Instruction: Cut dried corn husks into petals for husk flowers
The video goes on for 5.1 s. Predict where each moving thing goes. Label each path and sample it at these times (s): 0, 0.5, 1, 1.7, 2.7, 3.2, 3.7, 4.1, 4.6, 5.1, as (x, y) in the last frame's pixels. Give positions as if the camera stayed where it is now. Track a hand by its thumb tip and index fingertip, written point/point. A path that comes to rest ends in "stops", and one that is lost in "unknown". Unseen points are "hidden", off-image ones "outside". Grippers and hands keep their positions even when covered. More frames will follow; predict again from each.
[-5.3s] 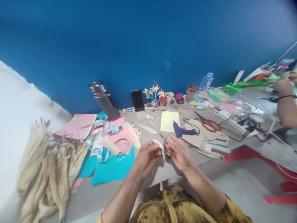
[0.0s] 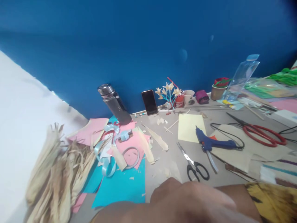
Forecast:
wide corn husk strip: (145, 146) (145, 146) (135, 146) (126, 147) stops
long tapered corn husk strip: (157, 138) (157, 138) (157, 138) (160, 138) (133, 132) stops
short pale corn husk piece: (174, 170) (174, 170) (174, 170) (174, 170) (173, 167) (173, 162) (171, 157) stops

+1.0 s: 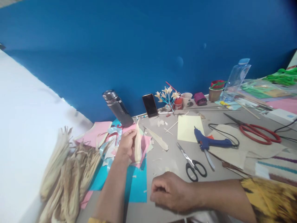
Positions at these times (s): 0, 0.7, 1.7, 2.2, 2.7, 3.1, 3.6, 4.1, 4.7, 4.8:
wide corn husk strip: (138, 146) (130, 148) stops
long tapered corn husk strip: (158, 139) (161, 139) (136, 134) stops
short pale corn husk piece: (173, 167) (173, 167) (173, 165) (172, 159) (169, 154) (169, 154) (172, 153) (171, 153) (168, 164) (167, 166)
left hand: (137, 131)/(136, 135) (156, 137)/(159, 140) (173, 160)/(177, 160) (168, 141)/(172, 150) (170, 148)/(166, 143) (166, 141)/(168, 146) (173, 148)/(170, 151) (161, 141)/(157, 145) (166, 144)/(165, 143) (166, 144)/(163, 144)
right hand: (153, 200)/(155, 205) (152, 204)/(155, 206) (183, 183)/(186, 180) (185, 168)/(186, 170) (182, 152)/(182, 153) (173, 150)/(175, 155) (178, 144)/(177, 152) (178, 145)/(180, 153) (176, 154)/(178, 161) (174, 158)/(176, 163)

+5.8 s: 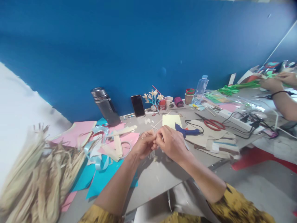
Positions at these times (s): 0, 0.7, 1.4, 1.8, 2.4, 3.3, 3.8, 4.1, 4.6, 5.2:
short pale corn husk piece: (155, 144) (153, 152) (155, 155) (154, 145) (155, 141) (161, 141) (161, 139) (163, 134) (162, 138) (163, 140)
left hand: (157, 136)/(154, 141) (154, 132)/(153, 133) (158, 149)/(152, 150) (153, 140)/(152, 143) (153, 136)/(152, 140) (161, 134)/(159, 140) (162, 133)/(159, 137) (159, 132)/(161, 134) (161, 134)/(160, 140) (160, 134)/(161, 140)
right hand: (161, 134)/(159, 137) (168, 135)/(167, 139) (168, 173)/(170, 174) (158, 154)/(163, 150) (153, 145)/(157, 143) (163, 145)/(164, 150) (167, 136)/(162, 145) (164, 139)/(164, 144) (162, 141)/(163, 149) (163, 144)/(165, 151)

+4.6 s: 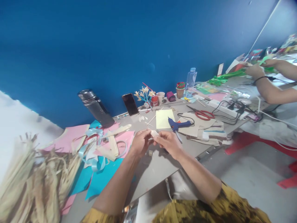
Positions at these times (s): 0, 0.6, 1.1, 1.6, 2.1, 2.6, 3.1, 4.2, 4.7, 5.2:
black-handled scissors: (169, 148) (169, 148) (169, 148) (169, 148) (169, 148) (169, 148) (163, 141) (138, 136) (144, 133) (148, 133)
short pale corn husk piece: (154, 134) (155, 135) (156, 139) (158, 137) (157, 136) (158, 131) (143, 124) (130, 122) (136, 119) (138, 119)
left hand: (153, 130)/(152, 135) (152, 131)/(153, 136) (157, 136)/(155, 140) (158, 134)/(157, 138) (157, 134)/(155, 137) (155, 130)/(156, 134) (147, 128)/(143, 130) (131, 124)/(128, 128) (139, 121)/(136, 126) (141, 121)/(138, 125)
right hand: (153, 137)/(156, 144) (155, 139)/(158, 146) (156, 142)/(160, 149) (159, 138)/(160, 146) (158, 136)/(163, 136) (158, 135)/(162, 134) (167, 146)/(170, 143) (146, 147)/(144, 151) (147, 146)/(150, 151) (150, 144)/(153, 152)

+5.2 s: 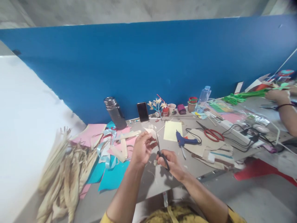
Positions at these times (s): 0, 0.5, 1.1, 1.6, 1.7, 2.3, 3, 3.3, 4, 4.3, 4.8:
black-handled scissors: (160, 152) (160, 155) (162, 158) (166, 157) (167, 156) (169, 149) (176, 136) (170, 149) (171, 162) stops
short pale corn husk piece: (151, 133) (150, 133) (153, 139) (157, 140) (158, 140) (157, 142) (157, 144) stops
left hand: (153, 135)/(150, 137) (154, 138)/(151, 140) (155, 144)/(153, 144) (155, 145)/(153, 145) (156, 145)/(154, 145) (156, 146)/(153, 146) (158, 147)/(157, 148) (154, 146)/(152, 148) (156, 148)/(155, 149) stops
right hand: (158, 158)/(159, 163) (157, 161)/(161, 169) (160, 163)/(163, 173) (168, 161)/(162, 169) (167, 160)/(162, 169) (166, 152)/(163, 157) (164, 141)/(166, 140) (166, 157)/(164, 157) (170, 174)/(171, 176) (170, 175)/(171, 177) (168, 174)/(173, 178)

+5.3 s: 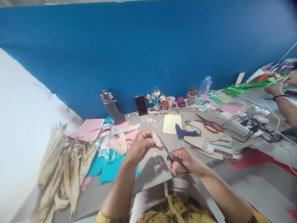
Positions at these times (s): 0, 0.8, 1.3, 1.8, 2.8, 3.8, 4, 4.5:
black-handled scissors: (170, 156) (172, 158) (171, 157) (169, 156) (171, 151) (173, 138) (173, 139) (173, 135)
short pale corn husk piece: (156, 140) (159, 142) (157, 141) (157, 142) (154, 141) (159, 150) (157, 144) (162, 148)
left hand: (155, 145)/(156, 144) (157, 147)/(156, 147) (158, 143)/(156, 144) (157, 145)/(155, 146) (153, 143)/(150, 143) (160, 148)/(155, 149) (156, 143)/(152, 144) (161, 149)/(157, 152)
right hand: (171, 167)/(172, 171) (171, 169)/(172, 172) (169, 167)/(175, 171) (167, 164)/(174, 171) (169, 158)/(168, 163) (164, 150)/(165, 147) (163, 148)/(165, 144) (164, 144)/(166, 141)

